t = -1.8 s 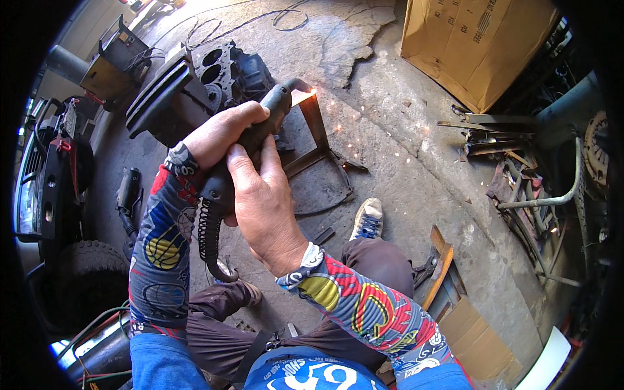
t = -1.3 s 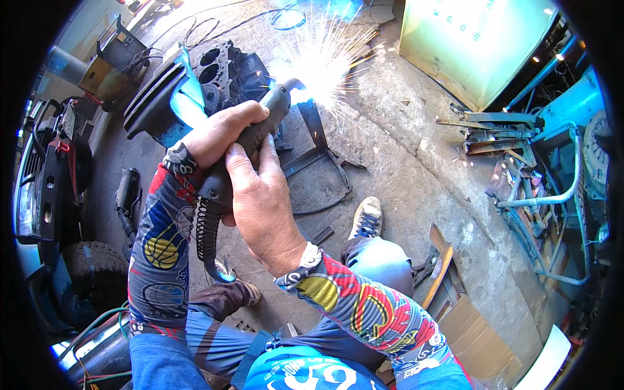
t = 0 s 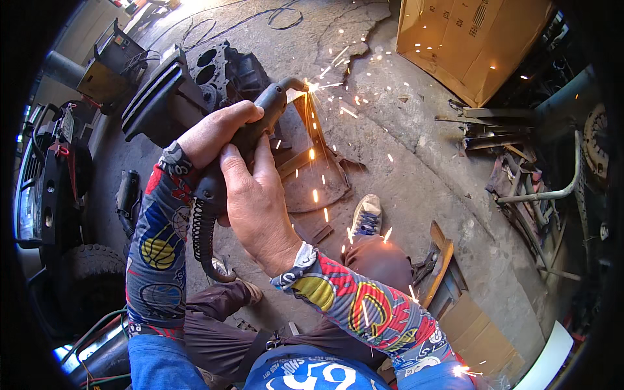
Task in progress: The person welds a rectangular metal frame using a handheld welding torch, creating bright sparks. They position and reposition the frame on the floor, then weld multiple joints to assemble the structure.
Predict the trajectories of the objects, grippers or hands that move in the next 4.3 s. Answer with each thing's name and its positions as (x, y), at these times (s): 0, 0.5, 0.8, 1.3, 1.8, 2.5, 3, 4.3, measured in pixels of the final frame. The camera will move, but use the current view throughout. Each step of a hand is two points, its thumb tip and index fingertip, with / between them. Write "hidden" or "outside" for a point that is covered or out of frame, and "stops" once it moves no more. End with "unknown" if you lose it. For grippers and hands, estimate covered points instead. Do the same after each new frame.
black welding torch: (247, 137) (239, 139) (229, 142) (116, 253) (143, 294) (139, 286) (136, 278) (127, 290)
rectangular metal frame: (287, 143) (287, 143) (287, 143) (287, 143) (287, 143) (270, 153) (268, 159) (256, 179)
left hand: (256, 113)/(268, 128) (247, 111)/(261, 123) (231, 116)/(247, 130) (116, 261)/(126, 225) (127, 280)/(139, 277) (125, 273)/(134, 273) (124, 265)/(133, 264) (111, 279)/(121, 275)
right hand: (232, 143)/(256, 134) (223, 149)/(248, 131) (210, 162)/(232, 137) (161, 309)/(136, 250) (273, 254)/(274, 235) (324, 146)/(333, 124) (314, 137)/(321, 134) (301, 156)/(312, 151)

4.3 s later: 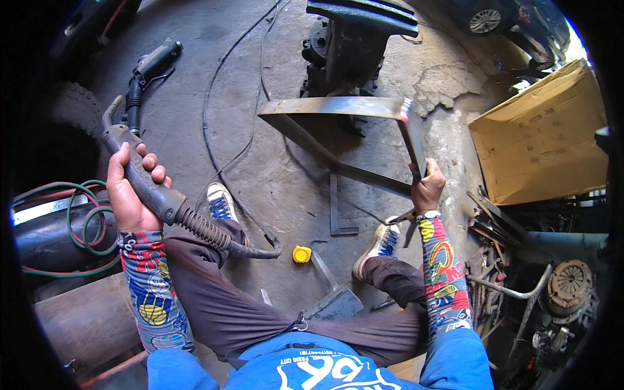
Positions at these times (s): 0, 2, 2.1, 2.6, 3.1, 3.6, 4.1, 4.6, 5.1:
black welding torch: (138, 174) (114, 217) (114, 217) (109, 217) (120, 194) (126, 187) (133, 182) (141, 179) (144, 184)
rectangular metal frame: (349, 146) (299, 235) (300, 233) (319, 166) (359, 143) (379, 160) (367, 174) (360, 134) (362, 134)
left hand: (123, 143)/(140, 146) (97, 197)/(113, 197) (98, 196)/(114, 196) (93, 194)/(109, 197) (106, 172)/(124, 177) (114, 162)/(129, 168) (120, 157)/(136, 163) (127, 153)/(142, 162) (134, 157)/(149, 164)
right hand: (413, 162)/(420, 164) (337, 137)/(363, 171) (342, 140)/(367, 172) (405, 127)/(391, 130) (419, 151)/(420, 156) (419, 178)/(420, 182) (410, 164)/(413, 168) (408, 148)/(411, 151) (398, 163)/(389, 156)

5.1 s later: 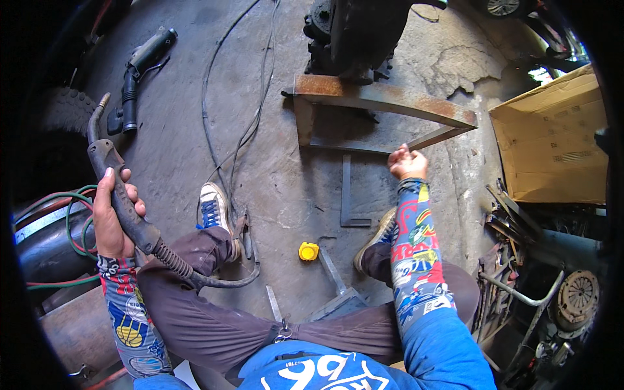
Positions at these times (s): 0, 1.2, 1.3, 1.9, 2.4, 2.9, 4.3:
black welding torch: (121, 198) (316, 227) (320, 220) (331, 223) stops
rectangular metal frame: (375, 120) (377, 117) (375, 114) (357, 119) (361, 123) (368, 130) (373, 195)
metal ground clamp with cable: (244, 234) (244, 234) (244, 234) (244, 234) (244, 234) (270, 195) (279, 182)
left hand: (107, 169)/(126, 172) (330, 228)/(313, 228) (332, 224)/(314, 223) (243, 225)/(241, 228) (268, 242)/(260, 239) (277, 215)/(268, 211) (273, 184)/(258, 200)
right hand: (416, 154)/(405, 145) (408, 98)/(393, 110) (414, 96)/(397, 110) (409, 87)/(396, 110) (424, 100)/(406, 113) (428, 117)/(415, 124) (390, 217)/(386, 218)

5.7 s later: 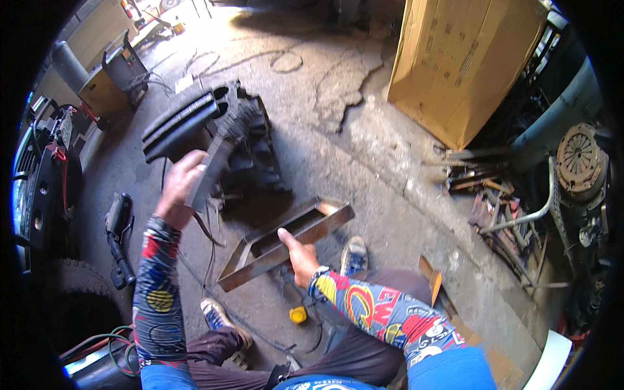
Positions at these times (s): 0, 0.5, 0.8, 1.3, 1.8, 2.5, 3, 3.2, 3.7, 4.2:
rectangular metal frame: (286, 241) (278, 235) (279, 234) (286, 242) (290, 248) (293, 248) (287, 242) (276, 226) (250, 209) (253, 215)
metal ground clamp with cable: (216, 161) (261, 203) (265, 210) (254, 180) (312, 197) (334, 206) (329, 194) (315, 177) (274, 151) (272, 146)
left hand: (207, 161)/(213, 169) (271, 237)/(235, 215) (279, 253)/(238, 222) (233, 223)/(227, 179) (277, 198)/(300, 181) (295, 197)/(325, 186) (289, 184)/(326, 170) (289, 166)/(319, 148) (154, 262)/(154, 244) (285, 310)/(280, 313)
right hand: (281, 229)/(283, 244) (279, 217)/(273, 234) (275, 221)/(272, 234) (283, 242)/(288, 252) (286, 257)/(289, 270) (281, 255)/(287, 268) (277, 241)/(280, 255) (268, 219)/(271, 239) (254, 173)/(250, 191) (248, 189)/(250, 193)

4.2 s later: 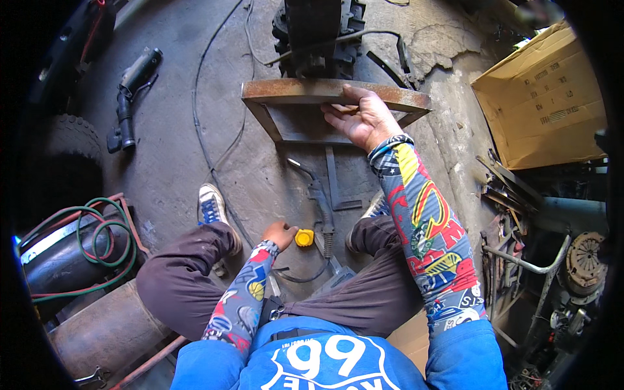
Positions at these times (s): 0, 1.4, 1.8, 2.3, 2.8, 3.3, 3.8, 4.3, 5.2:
black welding torch: (323, 205) (265, 199) (232, 229) (259, 204) (213, 162) (204, 177) (297, 165) (228, 168) (201, 162)
rectangular metal frame: (331, 114) (328, 104) (330, 108) (332, 110) (334, 100) (334, 103) (345, 102) (343, 99) (326, 97)
metal ground clamp with cable: (398, 70) (398, 70) (398, 70) (398, 70) (398, 70) (398, 70) (402, 68) (408, 66) (388, 60)
left hand: (297, 229)/(287, 229) (275, 199)/(277, 203) (247, 233)/(250, 218) (268, 189)/(266, 192) (207, 131)/(214, 142) (189, 159)/(210, 154) (271, 135)/(297, 140) (212, 132)/(233, 148) (204, 131)/(217, 140)
right hand: (345, 84)/(338, 89) (353, 71)/(343, 77) (345, 76)/(336, 83) (347, 79)/(341, 83) (343, 74)/(336, 82) (342, 82)/(336, 84) (328, 77)/(322, 82) (309, 59)/(322, 76) (226, 115)/(322, 65)

